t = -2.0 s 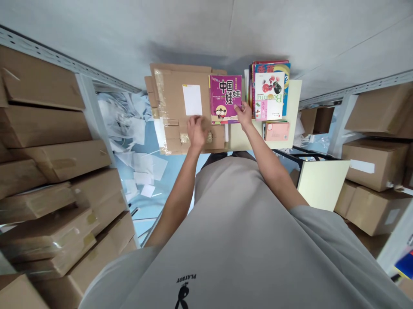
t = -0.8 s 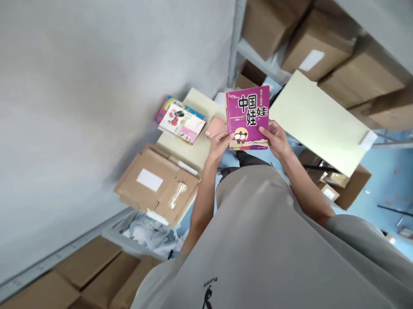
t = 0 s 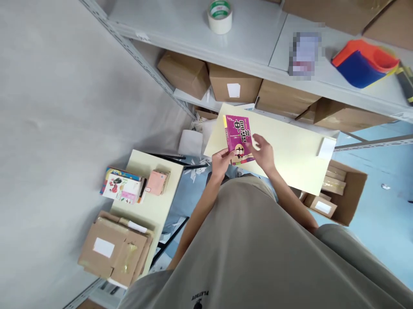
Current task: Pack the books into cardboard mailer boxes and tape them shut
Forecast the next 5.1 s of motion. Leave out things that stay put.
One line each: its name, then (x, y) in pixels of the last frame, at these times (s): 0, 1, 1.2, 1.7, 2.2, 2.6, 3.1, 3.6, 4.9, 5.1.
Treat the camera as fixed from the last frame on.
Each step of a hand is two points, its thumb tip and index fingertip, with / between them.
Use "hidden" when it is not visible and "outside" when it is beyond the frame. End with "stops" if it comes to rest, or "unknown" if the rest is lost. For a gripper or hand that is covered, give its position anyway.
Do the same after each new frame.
purple children's books: (239, 139) (249, 131) (253, 130) (259, 138) (243, 134) (254, 131) (256, 135) (253, 138) (235, 130) (241, 130)
left hand: (238, 149)/(236, 150) (244, 140)/(241, 138) (261, 149)/(255, 141) (242, 141)/(240, 139) (239, 140)/(236, 138) (248, 143)/(238, 129) (242, 142)/(235, 141) (239, 145)/(234, 138) (239, 143)/(226, 129) (252, 149)/(241, 133)
right hand: (241, 144)/(248, 137) (260, 138)/(259, 126) (252, 144)/(248, 138) (272, 137)/(262, 134) (274, 131)/(274, 123) (256, 134)/(252, 134) (262, 142)/(256, 138) (266, 145)/(262, 124) (247, 142)/(242, 134) (248, 138)/(242, 135)

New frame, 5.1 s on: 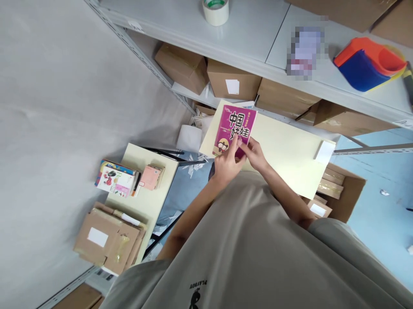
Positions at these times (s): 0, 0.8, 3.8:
translucent white wrapping sheet: hidden (204, 124) (190, 121)
left hand: (244, 152)/(234, 134) (221, 138)/(224, 134) (188, 127)/(188, 127)
right hand: (239, 141)/(235, 136) (235, 137)/(237, 136) (196, 113)/(196, 112)

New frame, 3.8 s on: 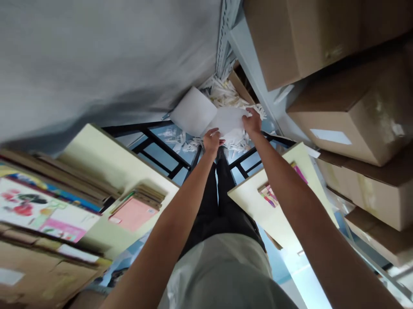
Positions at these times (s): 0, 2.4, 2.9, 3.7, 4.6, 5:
purple children's books: (281, 185) (281, 185) (281, 185) (281, 185) (281, 181) (325, 202)
translucent white wrapping sheet: (230, 124) outside (298, 212) (290, 209) stops
left hand: (221, 131)/(218, 126) (361, 265)/(367, 224) (277, 197)/(271, 175) (279, 202)/(274, 180) (285, 170)/(282, 162) (325, 191)/(319, 184)
right hand: (243, 116)/(243, 111) outside (316, 224)/(311, 227) (290, 213)/(299, 205) (264, 192)/(264, 189) (266, 198)/(263, 196)

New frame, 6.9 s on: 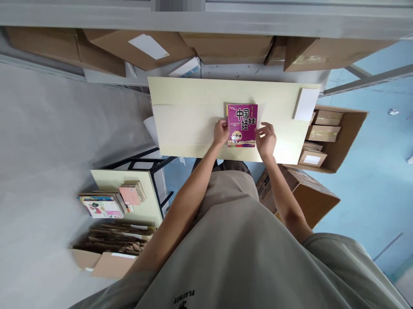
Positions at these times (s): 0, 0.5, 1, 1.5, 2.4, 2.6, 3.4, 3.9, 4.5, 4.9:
purple children's books: (242, 125) (239, 125) (240, 125) (238, 124) (230, 123) (219, 123) (216, 122) (220, 121) stops
translucent white wrapping sheet: (216, 125) (221, 124) (223, 123) (230, 122) (229, 127) (218, 124) (212, 121) (216, 120) stops
left hand: (229, 126)/(230, 122) (232, 129)/(227, 121) (240, 128)/(227, 119) (248, 145)/(235, 131) (231, 144)/(232, 135) (216, 138)/(217, 141) (211, 140)/(207, 147) (210, 130)/(208, 120) (226, 109)/(233, 104) outside
right hand: (256, 128)/(256, 132) (237, 128)/(234, 127) (250, 117)/(254, 118) unknown

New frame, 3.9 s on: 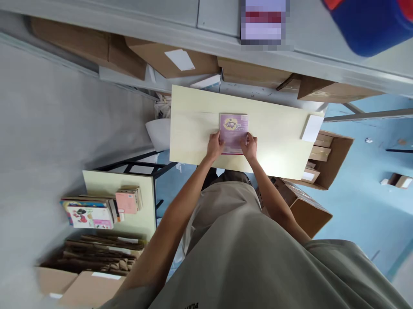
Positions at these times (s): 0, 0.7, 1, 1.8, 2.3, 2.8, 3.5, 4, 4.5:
yellow and black utility knife: hidden outside outside (277, 148) (234, 135) (225, 125) (223, 124) (223, 134) (223, 146)
left hand: (222, 141)/(221, 131) (256, 126)/(262, 122) (387, 73)/(409, 65) (220, 142)/(217, 127) (227, 135)/(221, 122) (221, 132)/(221, 116) stops
right hand: (240, 141)/(245, 133) (282, 123)/(290, 102) outside (274, 153)/(278, 145) (231, 142)/(235, 133) (223, 129)/(228, 117) (221, 130)/(227, 118) (222, 139)/(228, 128) (224, 153)/(228, 140)

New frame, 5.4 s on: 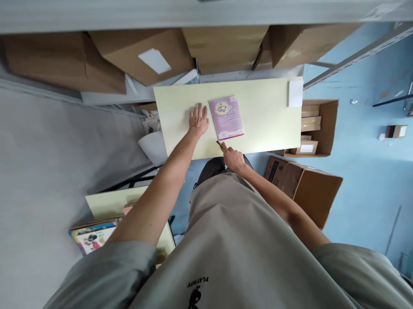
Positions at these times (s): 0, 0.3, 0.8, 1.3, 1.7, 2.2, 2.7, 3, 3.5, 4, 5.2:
purple children's books: (226, 118) (226, 118) (226, 118) (226, 116) (231, 117) (237, 120) (283, 101) (274, 98) (241, 110) (199, 111) (180, 110)
translucent white wrapping sheet: (225, 116) (225, 116) (225, 116) (226, 115) (231, 116) (236, 118) (283, 98) (274, 96) (241, 109) (198, 109) (178, 108)
yellow and black utility knife: (222, 147) (259, 134) outside outside outside outside outside outside outside hidden hidden
left hand: (215, 117)/(209, 105) (214, 121)/(208, 103) (340, 60)/outside (223, 127)/(212, 116) (229, 133)/(221, 122) (234, 128)/(226, 122) (268, 105)/(260, 111) (273, 98)/(258, 113) (239, 121)/(228, 109) (201, 121)/(187, 109) (170, 121)/(172, 116)
right hand: (227, 154)/(224, 142) (258, 142)/(261, 128) outside (262, 88)/(257, 84) (238, 123)/(238, 115) (237, 116)/(239, 119) (296, 103)/(281, 104) (288, 99)/(278, 93) (249, 105)/(241, 110) (200, 106)/(204, 112) (166, 116)/(176, 111)

